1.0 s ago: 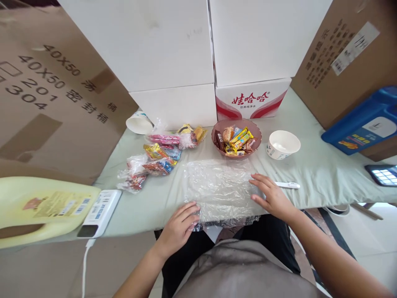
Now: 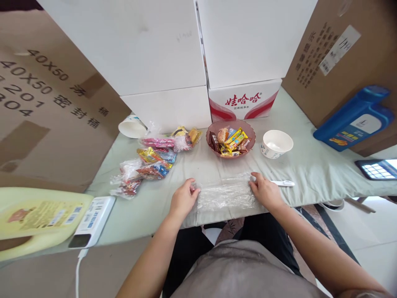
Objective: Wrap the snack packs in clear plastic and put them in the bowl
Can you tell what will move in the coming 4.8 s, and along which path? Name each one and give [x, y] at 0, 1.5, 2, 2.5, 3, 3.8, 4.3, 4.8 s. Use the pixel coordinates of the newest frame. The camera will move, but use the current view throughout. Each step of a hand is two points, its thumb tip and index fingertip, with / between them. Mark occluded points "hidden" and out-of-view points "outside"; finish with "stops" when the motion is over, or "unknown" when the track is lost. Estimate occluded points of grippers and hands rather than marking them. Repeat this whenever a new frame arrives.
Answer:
clear plastic sheet: [225, 195] [223, 205] [224, 193] [224, 195] [231, 199] [226, 193] [221, 189] [223, 190]
left hand: [196, 189]/[195, 181] [188, 226]/[193, 225] [192, 190]/[195, 189] [224, 208]/[222, 191] [217, 207]/[216, 199] [225, 216]/[233, 208] [224, 213]/[230, 202] [220, 192]/[221, 192]
right hand: [251, 181]/[252, 174] [259, 217]/[252, 216] [255, 187]/[252, 180] [224, 214]/[224, 188] [268, 213]/[258, 205] [237, 189]/[229, 181] [223, 179]/[218, 173] [224, 178]/[221, 172]

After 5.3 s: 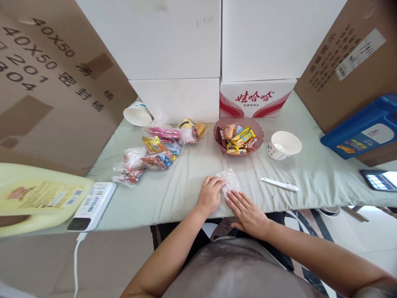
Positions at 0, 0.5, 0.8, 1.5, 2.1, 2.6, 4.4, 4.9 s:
clear plastic sheet: [229, 186] [234, 194] [234, 195] [229, 193] [227, 189] [226, 191] hidden hidden
clear plastic sheet: [158, 161] [158, 161] [158, 161] [158, 161] [158, 161] [158, 161] [158, 161] [157, 172]
blue and brown snack packs: [159, 161] [159, 161] [159, 161] [159, 161] [159, 161] [159, 161] [159, 161] [159, 171]
left hand: [218, 187]/[228, 183] [229, 194]/[232, 187] [229, 196]/[233, 187] [223, 196]/[229, 174] [229, 194]/[228, 193] [223, 191]/[228, 182] [205, 182]/[209, 176] [163, 178]/[161, 170]
right hand: [229, 222]/[225, 199] [243, 217]/[234, 214] [239, 216]/[233, 208] [233, 188]/[229, 185] [231, 185]/[229, 179] [225, 209]/[224, 185] [274, 155]/[274, 154] [274, 154]/[271, 157]

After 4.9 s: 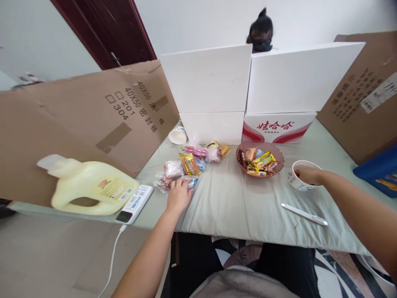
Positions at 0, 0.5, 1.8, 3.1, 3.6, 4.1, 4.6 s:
clear plastic sheet: [186, 182] [243, 206] [251, 212] [253, 194] [253, 200] [249, 209] [252, 218]
blue and brown snack packs: [188, 182] [244, 208] [249, 212] [255, 205] [255, 205] [246, 203] [259, 146]
left hand: [190, 188]/[189, 181] [238, 212]/[243, 208] [242, 211]/[243, 206] [234, 204]/[237, 191] [238, 226]/[243, 224] [239, 207]/[242, 197] [238, 213]/[241, 204]
right hand: [296, 180]/[293, 182] [290, 215]/[285, 208] [254, 224]/[258, 199] [270, 211]/[266, 210] [280, 222]/[277, 225] [247, 211]/[243, 197] [260, 152]/[256, 142]

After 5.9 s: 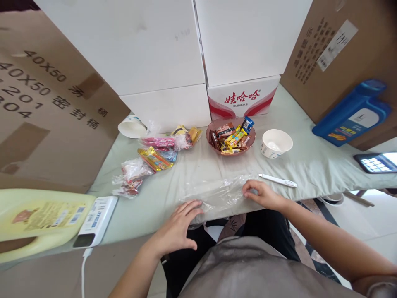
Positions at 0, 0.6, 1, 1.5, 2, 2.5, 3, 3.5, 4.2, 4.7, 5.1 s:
clear plastic sheet: [216, 201] [219, 204] [220, 200] [220, 197] [222, 199] [224, 194] [222, 202] [219, 192] [225, 191] [242, 198] [225, 194]
left hand: [198, 240]/[204, 214] [196, 202]/[195, 206] [194, 203]/[195, 206] [210, 199]/[216, 191] [230, 213]/[229, 190] [214, 206]/[213, 185] [192, 222]/[199, 219] [190, 196]/[191, 193] [213, 208]/[207, 191] [234, 209]/[236, 202] [236, 223]/[233, 200]
right hand: [243, 194]/[243, 194] [250, 190]/[242, 179] [244, 183]/[243, 181] [238, 179]/[234, 175] [230, 189]/[225, 182] [237, 195]/[238, 174] [259, 209]/[251, 206] [248, 179]/[247, 176] [247, 212]/[246, 186] [276, 224]/[267, 226] [238, 187]/[229, 180]

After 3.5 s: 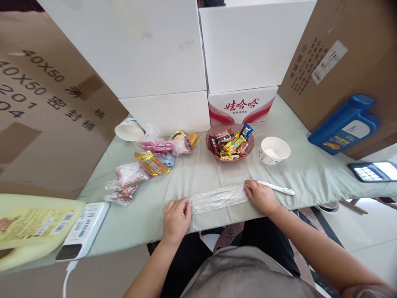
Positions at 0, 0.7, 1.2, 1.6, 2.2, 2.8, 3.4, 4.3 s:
clear plastic sheet: [218, 199] [223, 198] [241, 206] [224, 201] [205, 203] [201, 202] [229, 211] [226, 201]
left hand: [188, 203]/[189, 200] [211, 216]/[206, 198] [233, 217]/[235, 209] [234, 232]/[232, 207] [225, 226]/[230, 220] [200, 205]/[202, 206] [220, 206]/[226, 199] [219, 203]/[223, 188]
right hand: [246, 186]/[245, 183] [246, 220]/[245, 193] [276, 234]/[267, 235] [237, 194]/[228, 187] [203, 192]/[194, 191] [198, 200]/[192, 193] [242, 227]/[232, 222] [225, 190]/[225, 190]

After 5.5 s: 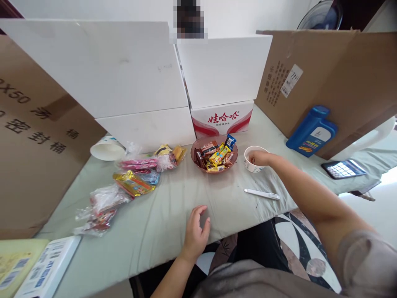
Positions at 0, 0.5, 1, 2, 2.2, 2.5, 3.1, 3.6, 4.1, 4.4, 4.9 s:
clear plastic sheet: [133, 183] [133, 183] [135, 183] [205, 208] [209, 209] [199, 210] [212, 209] [212, 198] [211, 220] [218, 222] [216, 220]
yellow snack bars: [133, 184] [133, 184] [135, 184] [204, 211] [205, 211] [199, 212] [210, 210] [212, 207] [211, 209] [208, 214] [223, 169]
left hand: [207, 218]/[207, 208] [212, 225]/[215, 220] [135, 184]/[126, 168] [196, 226]/[199, 218] [197, 224]/[201, 220] [193, 224]/[190, 221] [192, 204]/[192, 204] [200, 216]/[201, 204] [204, 254]/[201, 257] [201, 214]/[204, 203] [207, 217]/[203, 201]
right hand: [254, 163]/[251, 162] [252, 160]/[251, 161] [261, 165]/[262, 159] [253, 196]/[249, 193] [228, 207]/[220, 201] [213, 216]/[206, 214] [236, 221]/[227, 217] [225, 198]/[219, 192] [235, 243]/[232, 241] [211, 223]/[202, 204] [223, 178]/[215, 162]

